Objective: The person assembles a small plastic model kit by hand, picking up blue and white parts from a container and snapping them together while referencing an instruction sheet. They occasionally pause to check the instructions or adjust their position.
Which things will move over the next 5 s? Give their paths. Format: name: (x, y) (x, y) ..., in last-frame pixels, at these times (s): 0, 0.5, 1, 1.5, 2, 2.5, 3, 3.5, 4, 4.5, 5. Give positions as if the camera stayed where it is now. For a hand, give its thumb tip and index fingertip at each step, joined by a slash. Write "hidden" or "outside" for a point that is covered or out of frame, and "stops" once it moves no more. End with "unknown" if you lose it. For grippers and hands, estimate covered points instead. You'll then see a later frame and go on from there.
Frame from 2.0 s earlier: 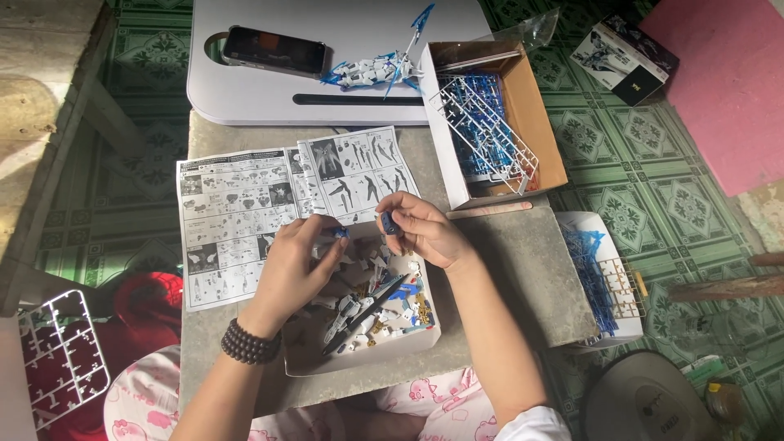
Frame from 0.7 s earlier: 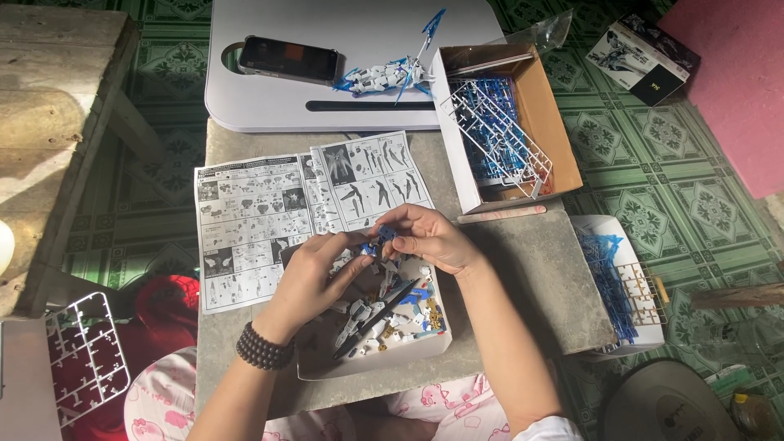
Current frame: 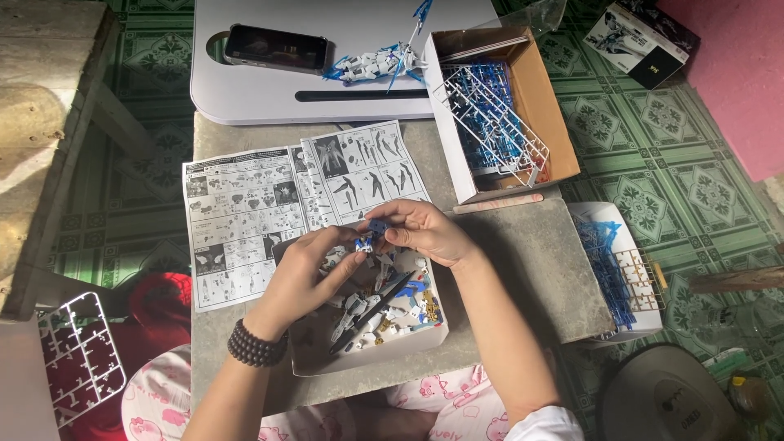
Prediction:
dark blue plastic model part: (377, 228) (372, 234) (370, 231) (371, 232) (370, 235) (369, 235) (370, 233) (366, 231) (363, 230) (357, 238) (362, 245)
left hand: (361, 254)/(357, 240) (354, 256)/(346, 245) (353, 247)/(363, 241) (362, 252)/(365, 242) (369, 252)/(369, 241) (359, 246)/(359, 227) (358, 244)/(355, 227) (362, 241)/(362, 244) (359, 239)/(355, 224) (359, 241)/(356, 206) (366, 251)/(363, 223)
right hand: (384, 231)/(368, 216) (381, 241)/(370, 220) (378, 235)/(372, 220) (380, 234)/(370, 219) (380, 237)/(368, 222) (378, 241)/(365, 218) (372, 248)/(362, 220) (367, 243)/(359, 220) (371, 241)/(360, 216) (373, 239)/(357, 225) (368, 259)/(364, 230)

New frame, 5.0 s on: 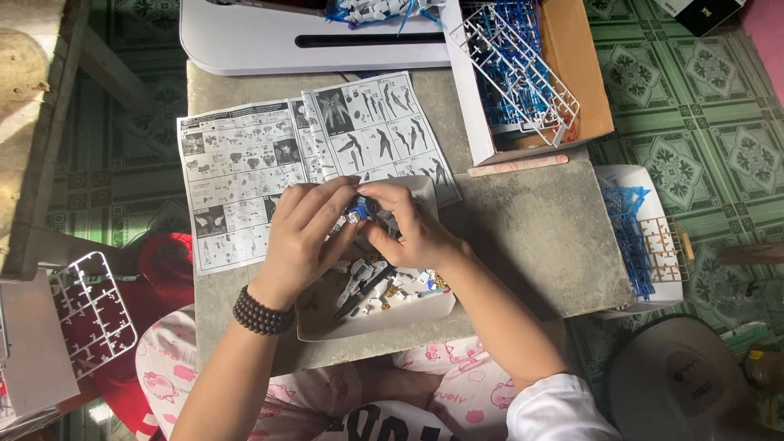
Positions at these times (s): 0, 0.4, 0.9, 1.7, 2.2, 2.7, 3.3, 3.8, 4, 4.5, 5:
dark blue plastic model part: (359, 209) (360, 206) (361, 197) (362, 194) (364, 195) (366, 199) (357, 196) (355, 204) (355, 204) (360, 195) (364, 190)
left hand: (362, 216)/(360, 186) (359, 214)/(358, 182) (356, 212)/(355, 170) (357, 211)/(355, 174) (355, 209)/(354, 178) (356, 213)/(361, 182) (360, 217)/(343, 192) stops
right hand: (367, 224)/(362, 192) (369, 228)/(362, 189) (364, 215)/(361, 185) (377, 200)/(364, 176) (375, 198)/(364, 177) (381, 192)/(361, 173) (368, 203)/(360, 182) (368, 201)/(357, 188) (368, 202)/(357, 189) (374, 189)/(362, 179) (375, 185)/(361, 175)

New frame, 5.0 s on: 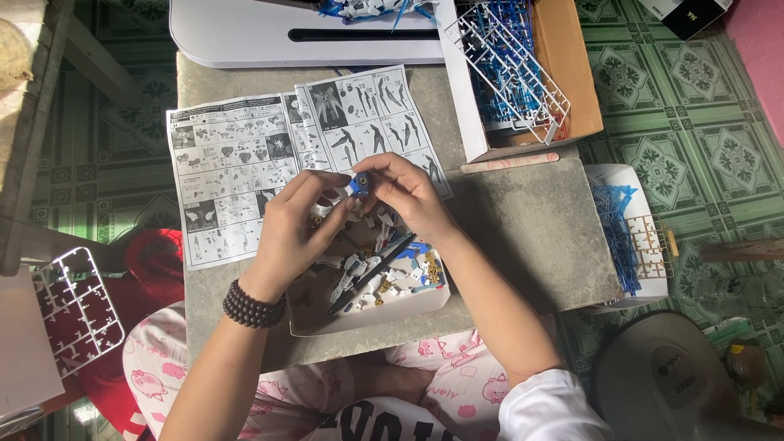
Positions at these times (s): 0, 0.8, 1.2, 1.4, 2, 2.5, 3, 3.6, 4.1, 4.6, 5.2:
dark blue plastic model part: (359, 184) (351, 196) (351, 191) (350, 192) (346, 190) (347, 194) (344, 195) (345, 195) (344, 196) (345, 195) (358, 181)
left hand: (350, 199)/(343, 188) (346, 205)/(340, 211) (346, 204)/(335, 214) (346, 205)/(335, 214) (356, 207)/(334, 212) (356, 209)/(334, 216) (356, 211)/(331, 219) (355, 212)/(333, 218) (355, 211)/(332, 218) (356, 211)/(330, 219) (353, 203)/(344, 196)
right hand: (370, 179)/(356, 169) (348, 209)/(349, 186) (352, 200)/(351, 177) (351, 202)/(352, 178) (357, 198)/(359, 187) (359, 197)/(360, 189) (355, 197)/(357, 192) (354, 198)/(356, 193) (355, 199)/(354, 192) (355, 198)/(355, 193) (369, 184)/(358, 160)

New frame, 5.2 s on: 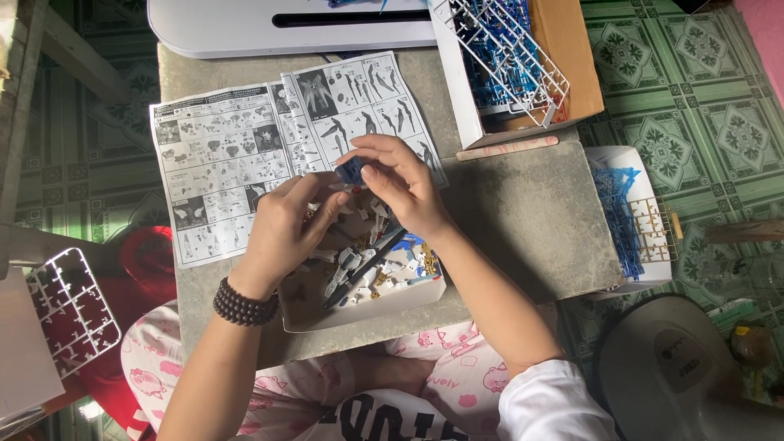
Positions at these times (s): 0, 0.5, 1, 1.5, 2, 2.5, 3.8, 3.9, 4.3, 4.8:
dark blue plastic model part: (350, 172) (345, 176) (361, 154) stops
left hand: (346, 194)/(336, 187) (342, 190)/(331, 188) (323, 196)/(328, 189) (324, 195)/(330, 194) (321, 202)/(330, 188) (322, 205)/(334, 193) (328, 204)/(334, 196) stops
right hand: (362, 174)/(350, 149) (355, 186)/(339, 166) (363, 163)/(357, 142) (361, 167)/(357, 144) stops

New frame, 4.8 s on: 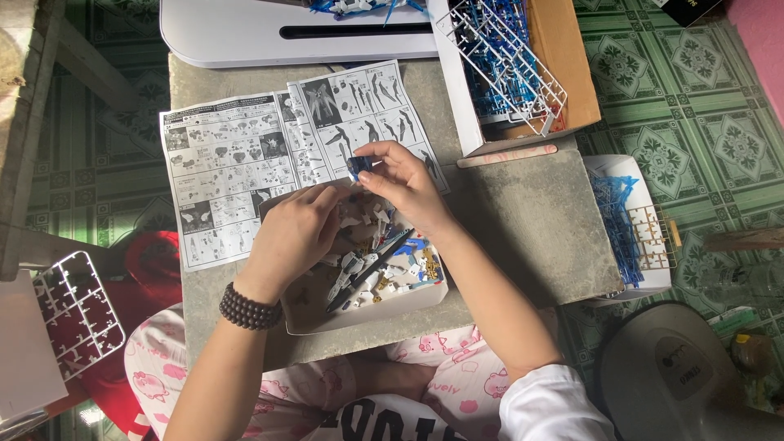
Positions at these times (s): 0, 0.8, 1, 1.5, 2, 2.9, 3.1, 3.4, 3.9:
left hand: (332, 208)/(338, 199) (332, 210)/(336, 201) (333, 211)/(337, 200) (332, 212)/(338, 200) (330, 211)/(336, 199) (336, 214)/(342, 201) (334, 212)/(339, 202) (332, 215)/(340, 202) (309, 202)/(326, 195)
right hand: (360, 178)/(356, 155) (358, 181)/(355, 157) (356, 181)/(353, 157) (356, 183)/(353, 159) (355, 182)/(352, 158) (357, 183)/(356, 158) (356, 183)/(353, 159) (357, 184)/(354, 160) (372, 159)/(372, 136)

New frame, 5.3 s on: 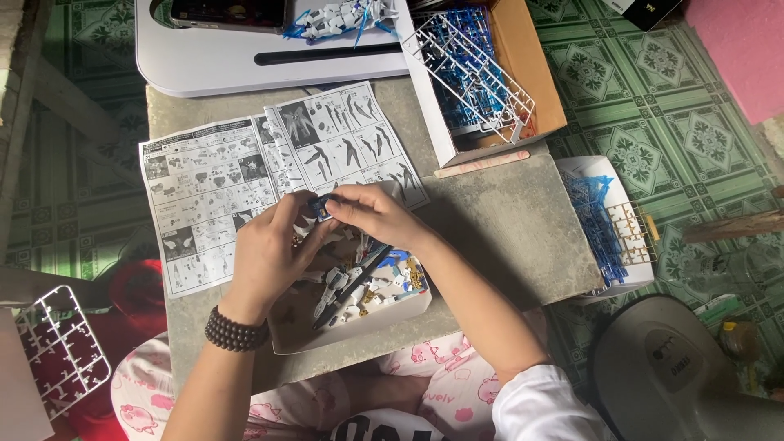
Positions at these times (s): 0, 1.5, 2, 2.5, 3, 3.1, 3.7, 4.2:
right hand: (329, 209)/(320, 216) (330, 209)/(316, 186) (333, 207)/(316, 186) (330, 209)/(318, 184) (331, 210)/(320, 180) (334, 204)/(319, 179) stops

